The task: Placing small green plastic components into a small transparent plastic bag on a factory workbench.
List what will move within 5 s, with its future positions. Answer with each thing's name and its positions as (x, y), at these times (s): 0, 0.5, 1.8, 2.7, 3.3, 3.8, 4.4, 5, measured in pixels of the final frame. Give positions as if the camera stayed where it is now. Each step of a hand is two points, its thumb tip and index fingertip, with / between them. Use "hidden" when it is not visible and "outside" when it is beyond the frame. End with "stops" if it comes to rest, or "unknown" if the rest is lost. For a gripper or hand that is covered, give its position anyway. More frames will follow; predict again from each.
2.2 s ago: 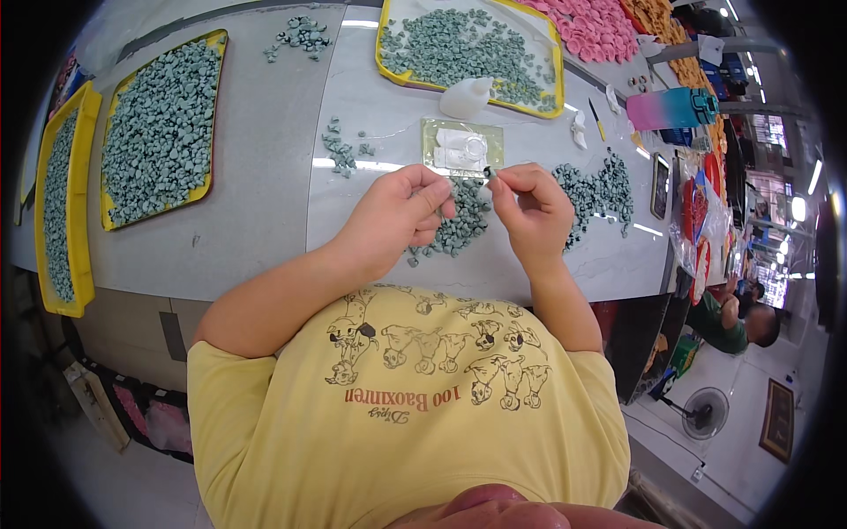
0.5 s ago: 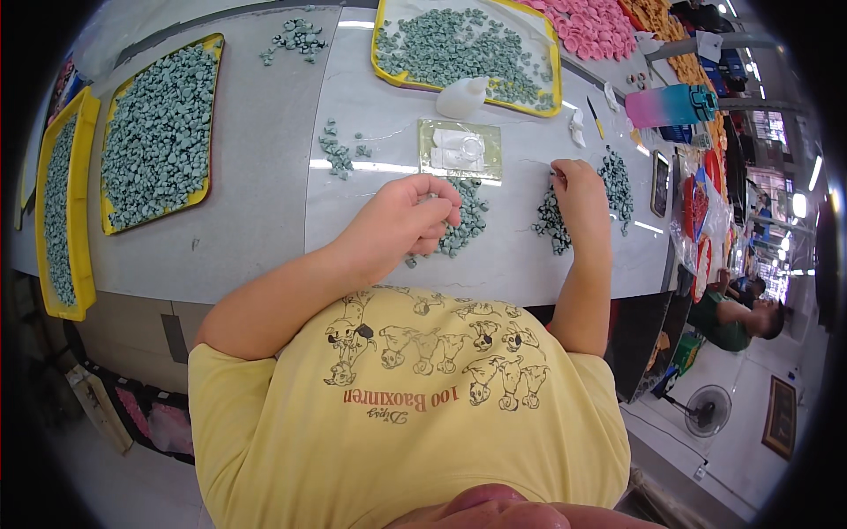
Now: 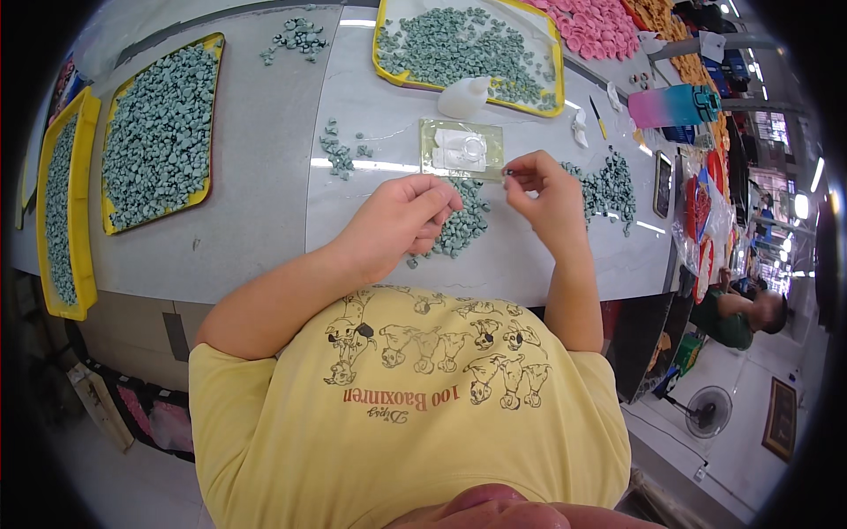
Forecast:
small green plastic piece with dark underside: (508, 172) (461, 202) (483, 177) (487, 160) (508, 163) (485, 171) (488, 171) (493, 167)
handful of green plastic pieces: hidden hidden hidden hidden hidden hidden (417, 238) (424, 219)
left hand: (449, 193)/(460, 206) (453, 195)/(456, 214) (454, 192)/(455, 219) (441, 201)/(451, 202) (442, 182)/(459, 189) (451, 180)/(464, 188) (441, 164)/(447, 193) (454, 172)/(471, 179)
right hand: (510, 183)/(514, 170) (467, 213)/(468, 197) (487, 195)/(490, 184) (494, 176)/(494, 164) (518, 169)/(518, 173) (495, 183)/(500, 176) stops

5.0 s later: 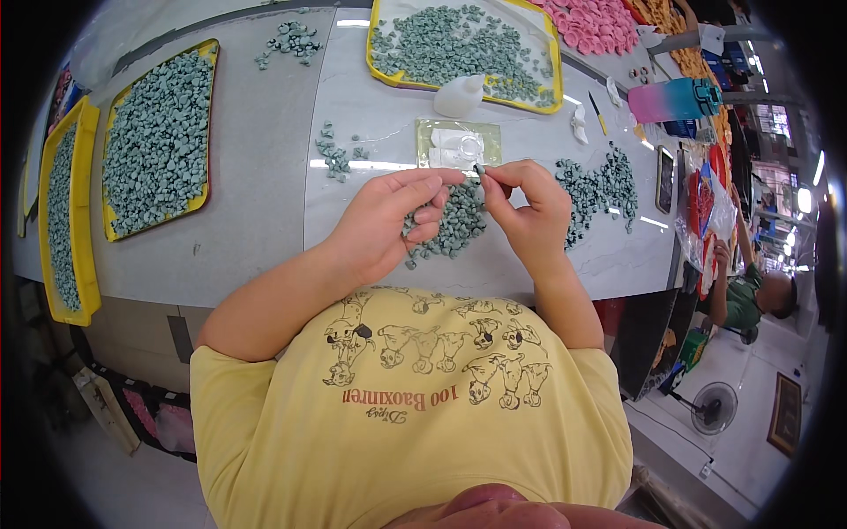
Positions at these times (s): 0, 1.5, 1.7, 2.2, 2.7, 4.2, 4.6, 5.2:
small green plastic piece with dark underside: (479, 169) (432, 203) (424, 204) (419, 206) (462, 188) (454, 206) (423, 95) (423, 95)
small green plastic cap: hidden (417, 202) (415, 203) hidden hidden hidden (475, 229) (495, 239)
handful of green plastic pieces: (409, 225) hidden hidden hidden (428, 223) hidden hidden hidden
left hand: (438, 176)/(456, 182) (428, 158)/(418, 204) (427, 161)/(424, 204) (429, 161)/(425, 206) (432, 162)/(438, 219) (443, 168)/(426, 239) (461, 203)/(444, 256) (467, 220)/(468, 257)
right hand: (487, 182)/(492, 175) (448, 213)/(447, 200) (441, 222)/(438, 207) (438, 231)/(433, 211) (468, 199)/(474, 191) (471, 220)/(481, 213) (479, 243)/(490, 216) (486, 249)/(489, 235)

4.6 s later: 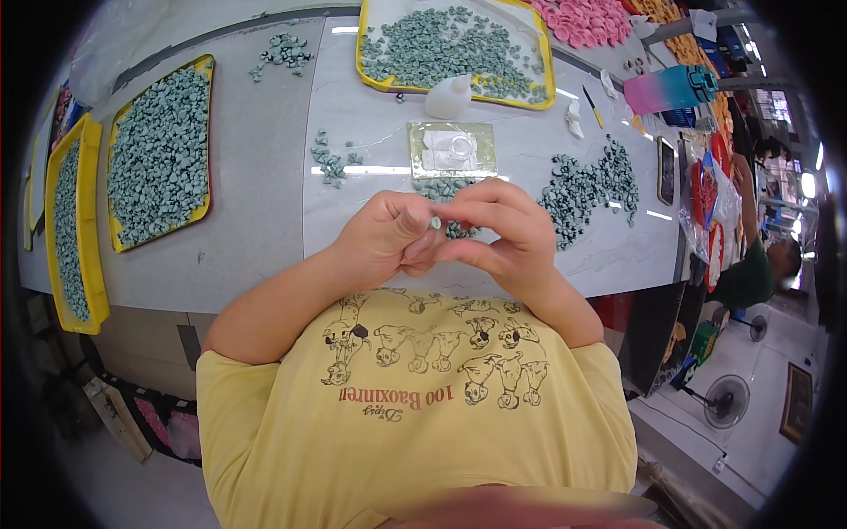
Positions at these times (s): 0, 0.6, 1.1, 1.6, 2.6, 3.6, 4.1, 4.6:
small green plastic piece with dark underside: (400, 97) (400, 97) (400, 97) (400, 97) hidden hidden (614, 194) (666, 219)
small green plastic cap: (435, 222) (456, 231) (457, 208) (439, 205) (372, 312) (413, 143) (566, 196) (630, 239)
handful of green plastic pieces: hidden hidden hidden hidden (317, 342) (378, 238) (539, 251) hidden
left hand: (416, 197)/(411, 250) (421, 212)/(431, 249) (438, 204)/(447, 213) (425, 208)/(425, 215) (344, 300)/(371, 308) (388, 145)/(425, 146) (556, 197)/(567, 195) (629, 240)/(627, 237)
right hand: (444, 235)/(449, 208) (447, 241)/(449, 227) (448, 221)/(460, 200) (435, 220)/(443, 191) (367, 133)/(363, 122) (572, 157)/(564, 127) (617, 207)/(616, 190) (631, 260)/(633, 240)

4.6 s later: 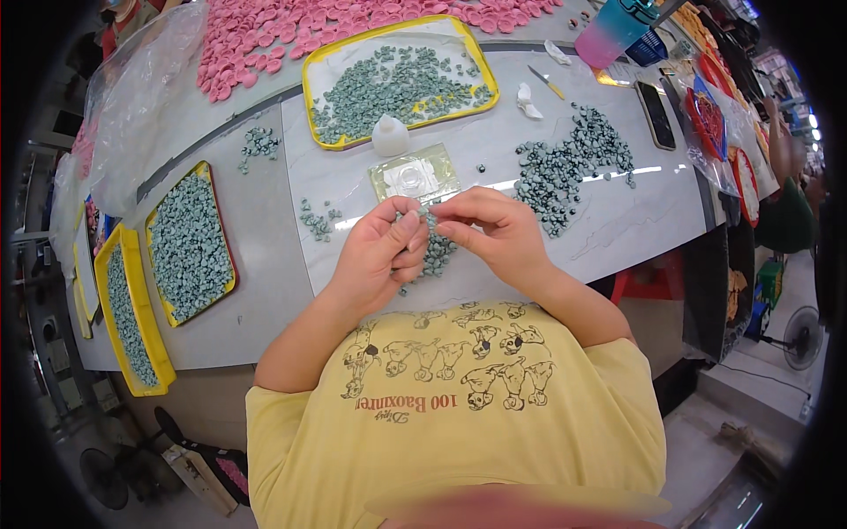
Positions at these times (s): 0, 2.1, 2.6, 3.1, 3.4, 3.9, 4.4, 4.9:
small green plastic piece with dark underside: (482, 168) (436, 160) (426, 155) (430, 174) (380, 216) (440, 222) (443, 224) hidden
left hand: (409, 214)/(418, 211) (363, 221)/(369, 221) (350, 219)/(357, 220) unknown
right hand: (445, 230)/(437, 209) (439, 166)/(439, 153) (429, 163)/(434, 154) (423, 171)/(419, 183) (384, 228)/(381, 213) (442, 226)/(440, 218) (449, 231)/(447, 218) (446, 217)/(438, 210)

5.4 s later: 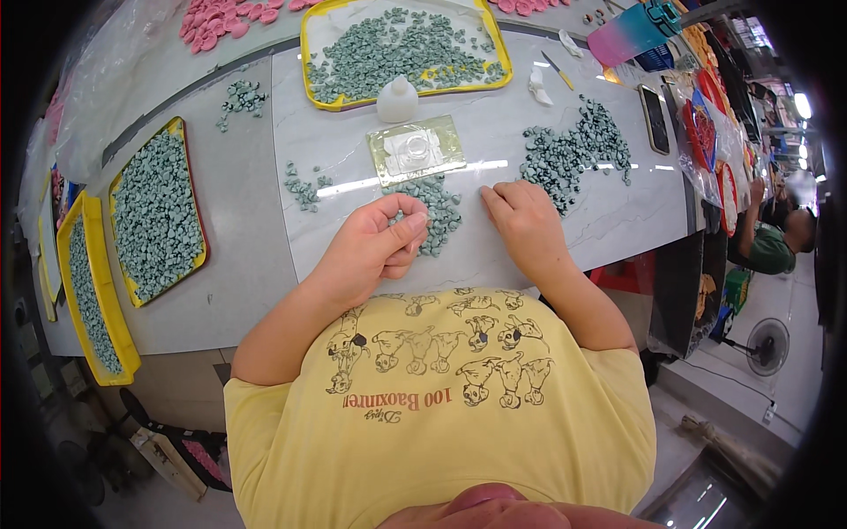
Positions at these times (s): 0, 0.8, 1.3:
left hand: (419, 215)/(423, 219) (399, 213)/(410, 213) (399, 222)/(400, 222)
right hand: (494, 208)/(489, 192) (448, 208)/(447, 209) (431, 223)/(433, 215)

